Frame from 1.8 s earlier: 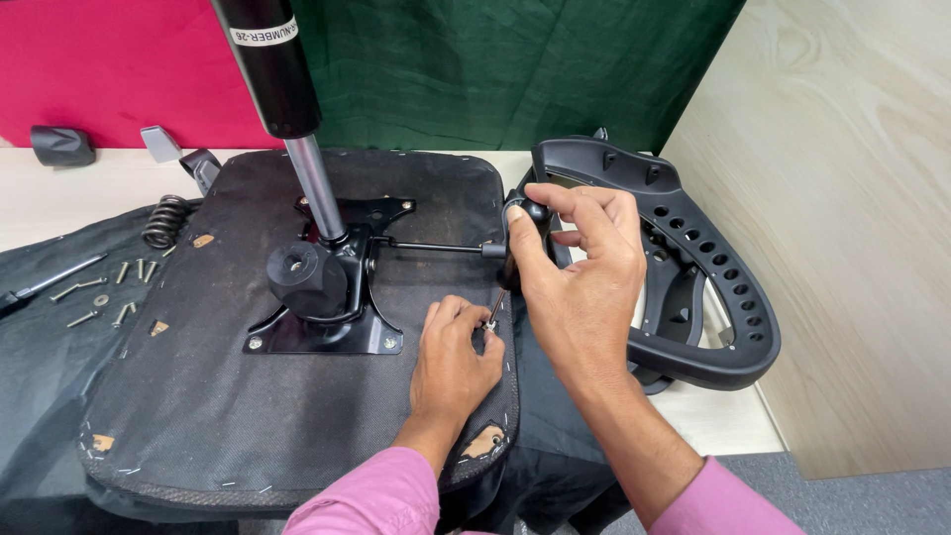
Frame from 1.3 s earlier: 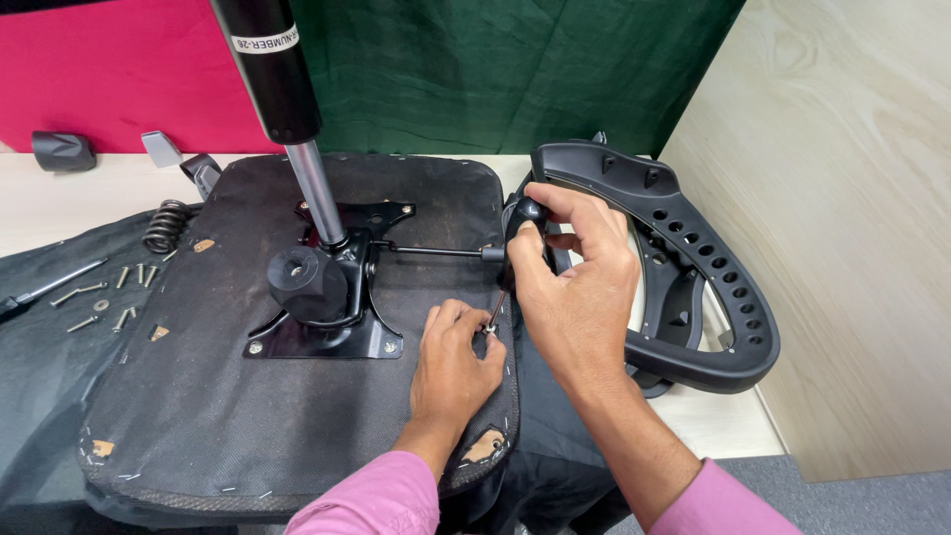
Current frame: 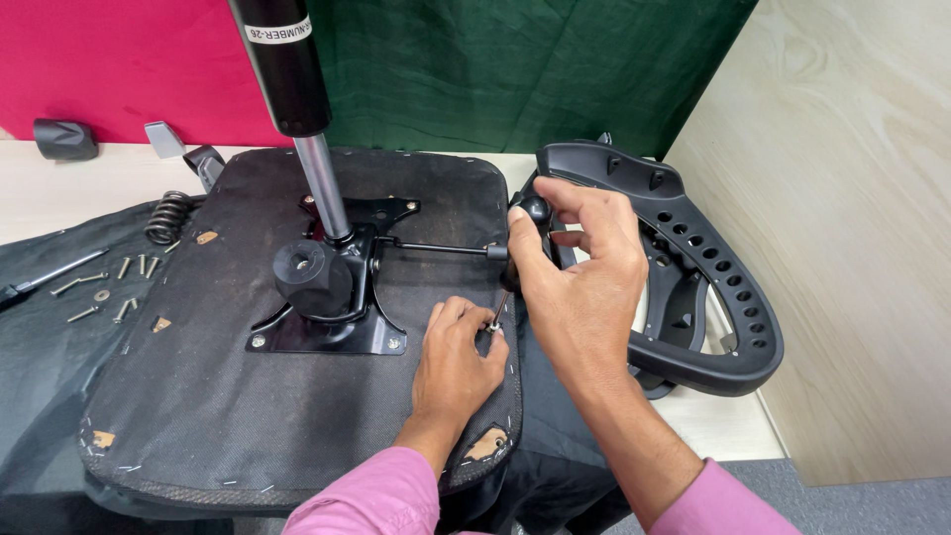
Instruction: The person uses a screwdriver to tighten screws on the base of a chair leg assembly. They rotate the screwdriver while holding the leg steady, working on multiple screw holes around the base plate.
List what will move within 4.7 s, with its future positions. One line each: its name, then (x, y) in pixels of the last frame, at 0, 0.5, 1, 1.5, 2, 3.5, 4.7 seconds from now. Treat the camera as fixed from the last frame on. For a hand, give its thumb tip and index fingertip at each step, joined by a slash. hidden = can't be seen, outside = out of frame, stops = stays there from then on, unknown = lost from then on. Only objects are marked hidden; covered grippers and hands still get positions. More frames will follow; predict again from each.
right hand: (520, 218)/(538, 187) (524, 216)/(529, 179) (507, 219)/(524, 190) (526, 218)/(531, 179) (513, 216)/(531, 190) (503, 220)/(520, 194) (514, 216)/(524, 177)

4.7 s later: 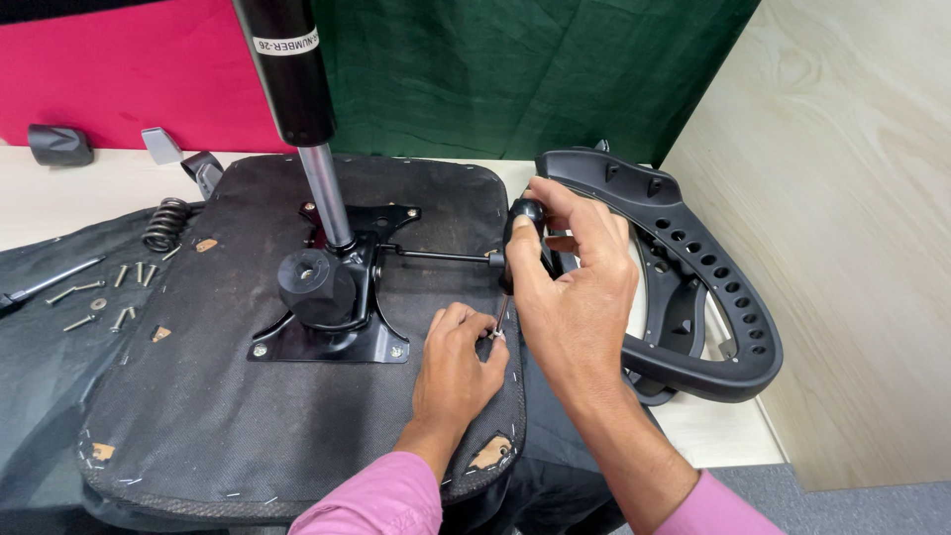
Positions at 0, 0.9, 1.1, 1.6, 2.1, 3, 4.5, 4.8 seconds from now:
right hand: (520, 222)/(531, 184) (508, 225)/(530, 192) (531, 226)/(546, 178) (507, 221)/(528, 193) (510, 218)/(526, 189) (509, 219)/(528, 192) (503, 204)/(528, 192) (499, 204)/(521, 190)

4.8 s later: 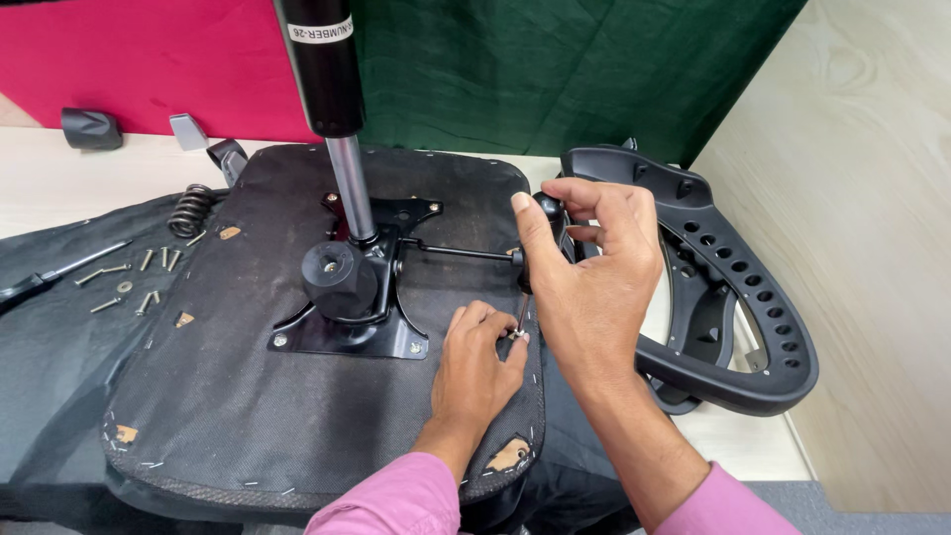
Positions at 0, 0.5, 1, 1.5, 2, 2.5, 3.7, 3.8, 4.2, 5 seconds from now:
right hand: (524, 201)/(548, 187) (525, 209)/(547, 188) (532, 211)/(550, 190) (531, 206)/(553, 183) (541, 211)/(550, 175) (535, 212)/(543, 183) (542, 209)/(544, 176) (529, 207)/(539, 182) (529, 211)/(540, 182) (516, 209)/(536, 182)

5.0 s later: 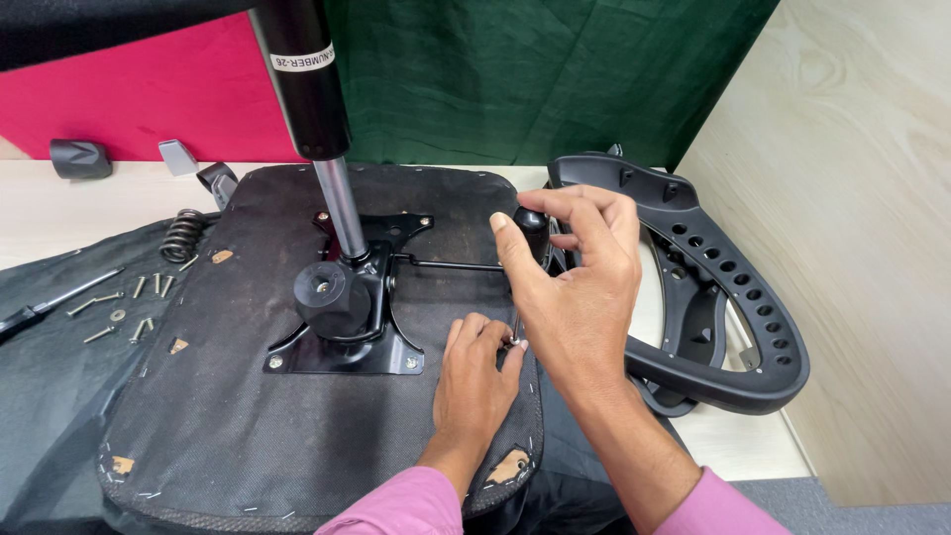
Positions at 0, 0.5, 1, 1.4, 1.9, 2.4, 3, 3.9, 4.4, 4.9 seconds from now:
right hand: (506, 224)/(524, 198) (516, 224)/(534, 196) (530, 223)/(537, 194) (532, 223)/(536, 190) (518, 231)/(542, 204) (526, 226)/(542, 196) (517, 226)/(532, 202) (525, 221)/(540, 196) (542, 225)/(560, 183) (536, 224)/(543, 191)

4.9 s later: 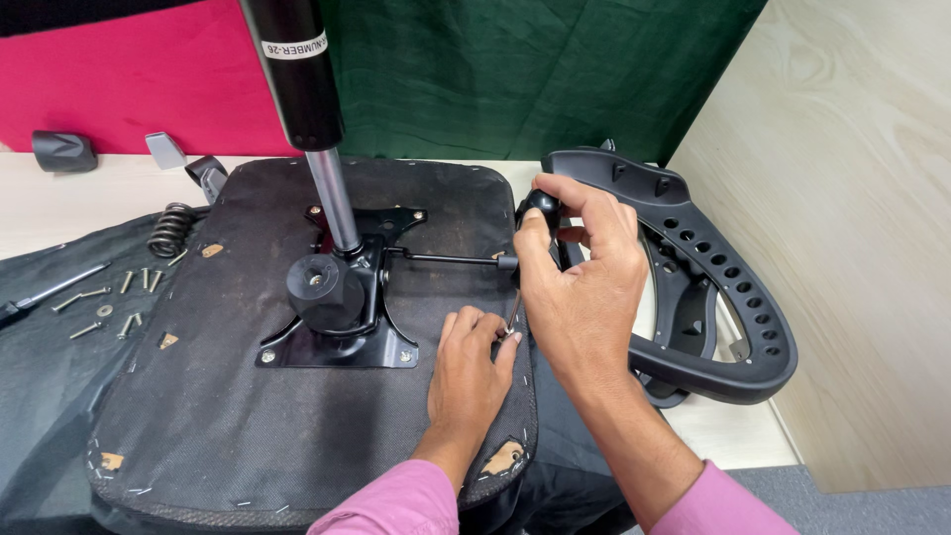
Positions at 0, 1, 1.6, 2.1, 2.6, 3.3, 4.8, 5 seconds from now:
black-handled screwdriver: (532, 238) (530, 236) (494, 407) (469, 399) (462, 350) (577, 316) (464, 326) (463, 324)
silver screw: (510, 331) (509, 330) hidden hidden hidden (484, 311) hidden hidden
left hand: (515, 336)/(503, 337) (515, 338)/(503, 337) (518, 338)/(506, 320) (506, 338)/(492, 321) (504, 334)/(477, 305) (479, 318)/(478, 310) (432, 308)/(443, 297) (432, 308)/(445, 297)
right hand: (529, 213)/(536, 180) (521, 214)/(536, 184) (462, 322)/(463, 308) (437, 298)/(434, 313) (465, 280)/(449, 312) (651, 194)/(607, 251) (430, 299)/(448, 302) (429, 301)/(442, 306)

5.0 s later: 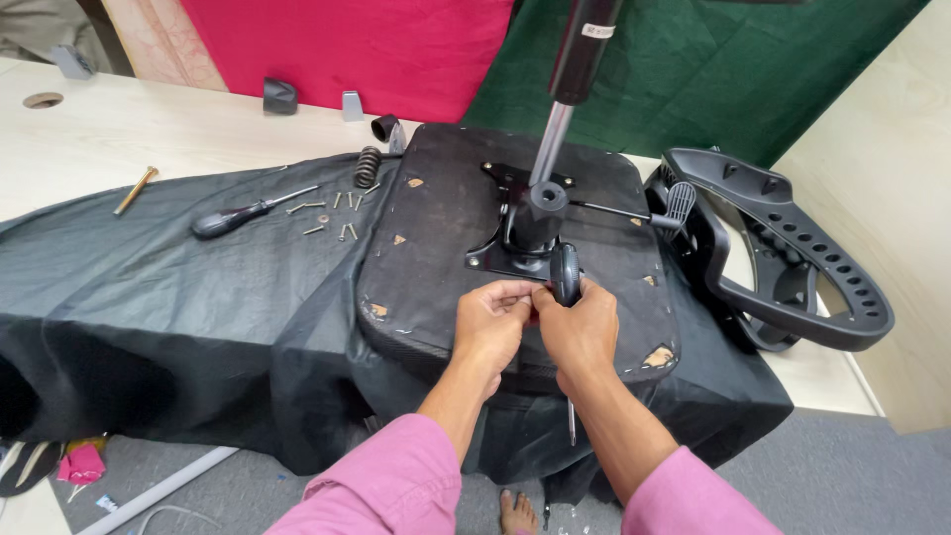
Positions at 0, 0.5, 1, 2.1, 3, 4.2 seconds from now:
black-handled screwdriver: (566, 315) (565, 315) (541, 318) (503, 300) (492, 221) (472, 235)
silver screw: hidden hidden (499, 294) (423, 296) (244, 250) (244, 250)
left hand: (531, 298)/(541, 289) (528, 298)/(540, 290) (496, 300)/(503, 293) (449, 291)/(444, 288) (437, 304)/(449, 290) (462, 312)/(458, 302)
right hand: (536, 291)/(543, 297) (533, 278)/(549, 295) (507, 292)/(509, 295) (488, 268)/(505, 271) (484, 212)/(549, 132) (459, 212)/(482, 162)

